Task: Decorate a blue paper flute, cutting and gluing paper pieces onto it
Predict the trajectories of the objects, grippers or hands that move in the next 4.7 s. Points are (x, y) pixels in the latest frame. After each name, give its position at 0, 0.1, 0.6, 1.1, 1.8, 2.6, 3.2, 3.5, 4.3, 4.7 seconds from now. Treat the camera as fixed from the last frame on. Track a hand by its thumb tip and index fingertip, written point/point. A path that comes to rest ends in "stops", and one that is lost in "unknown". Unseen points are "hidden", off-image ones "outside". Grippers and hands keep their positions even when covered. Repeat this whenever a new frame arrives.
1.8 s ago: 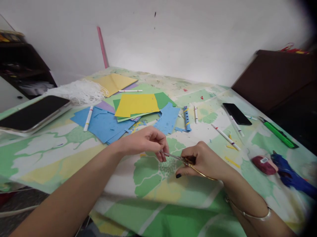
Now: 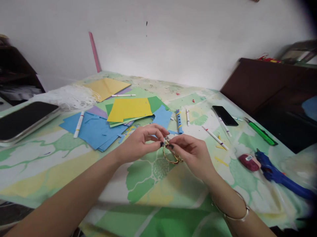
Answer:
tiny blue paper piece: (165, 142) (166, 146) hidden hidden (168, 150) (167, 147) (168, 147) stops
left hand: (163, 143)/(164, 145) (165, 145)/(166, 147) (165, 149)/(168, 151) (166, 153)/(167, 154) (169, 149)/(168, 152) (167, 146)/(168, 148) (168, 146)/(168, 149) (169, 147)/(169, 150) (168, 150)/(170, 152) (167, 151)/(171, 152)
right hand: (172, 146)/(169, 145) (169, 148)/(167, 147) (169, 149)/(170, 150) (169, 151)/(169, 153) (174, 149)/(173, 149) (169, 150)/(170, 147) (170, 149)/(170, 147) (169, 149)/(170, 148) (169, 150)/(172, 148) (170, 149)/(172, 146)

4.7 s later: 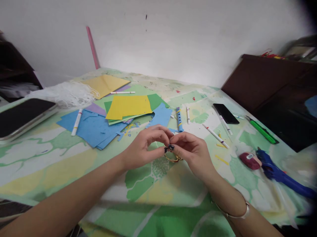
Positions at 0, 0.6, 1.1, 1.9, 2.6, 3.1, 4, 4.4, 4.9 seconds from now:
tiny blue paper piece: (169, 147) (170, 145) (170, 142) hidden hidden (170, 143) stops
left hand: (167, 149)/(171, 150) (168, 147)/(171, 147) (170, 144)/(171, 144) (170, 144)/(172, 144) (170, 145)/(173, 144) (170, 143)/(172, 143) (168, 139)/(170, 140) (169, 141)/(171, 139) (170, 141)/(172, 141)
right hand: (170, 147)/(172, 144) (174, 146)/(172, 147) (177, 143)/(171, 145) (175, 144)/(171, 147) stops

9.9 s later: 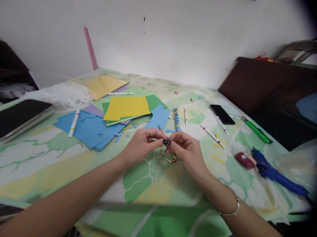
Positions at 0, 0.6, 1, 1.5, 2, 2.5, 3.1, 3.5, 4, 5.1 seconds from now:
blue paper flute: (177, 120) (177, 120) (177, 120) (177, 120) (177, 120) (177, 120) (177, 120) (177, 120) (180, 117) (154, 125)
tiny blue paper piece: (166, 141) (166, 141) (166, 141) (166, 141) (165, 142) (166, 142) (165, 142) (164, 137) hidden (147, 117)
left hand: (167, 141)/(168, 142) (166, 141)/(166, 142) (166, 141)/(166, 141) (164, 141)/(166, 141) (164, 142)/(166, 141) (166, 141)/(167, 141) (164, 142)/(166, 142) (164, 138)/(166, 138) (169, 108)/(169, 110) (147, 116)/(148, 117)
right hand: (166, 141)/(170, 141) (167, 142)/(167, 142) (167, 142)/(168, 143) (168, 142)/(167, 142) (167, 142)/(167, 142) (168, 143)/(168, 141) (167, 145)/(168, 145) (183, 129)/(183, 128) (181, 126)/(180, 118) (163, 142)/(158, 126)

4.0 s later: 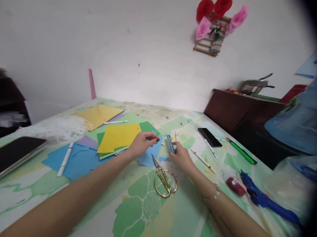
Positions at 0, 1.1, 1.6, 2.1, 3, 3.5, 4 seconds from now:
blue paper flute: (171, 145) (148, 159) (148, 162) (145, 181) (148, 184) stops
blue hot glue gun: (260, 197) (260, 197) (260, 197) (260, 197) (260, 191) (264, 193) (228, 168)
tiny blue paper piece: hidden (140, 148) (140, 149) (139, 157) hidden hidden hidden
left hand: (160, 140)/(160, 140) (140, 147)/(141, 148) (140, 148)/(140, 149) (138, 157)/(139, 157) (139, 158)/(140, 157) (139, 159)/(142, 159) (131, 169)/(135, 166)
right hand: (172, 153)/(171, 145) (156, 174)/(150, 156) (152, 174)/(149, 158) (145, 190)/(143, 173) (262, 202)/(264, 190) (259, 198)/(266, 204) (201, 174)/(199, 170)

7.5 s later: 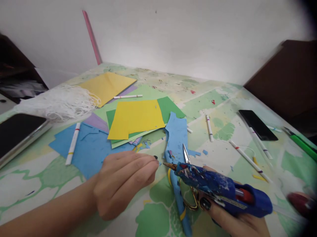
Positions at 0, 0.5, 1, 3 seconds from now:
blue hot glue gun: (223, 190) (222, 190) (222, 190) (233, 190)

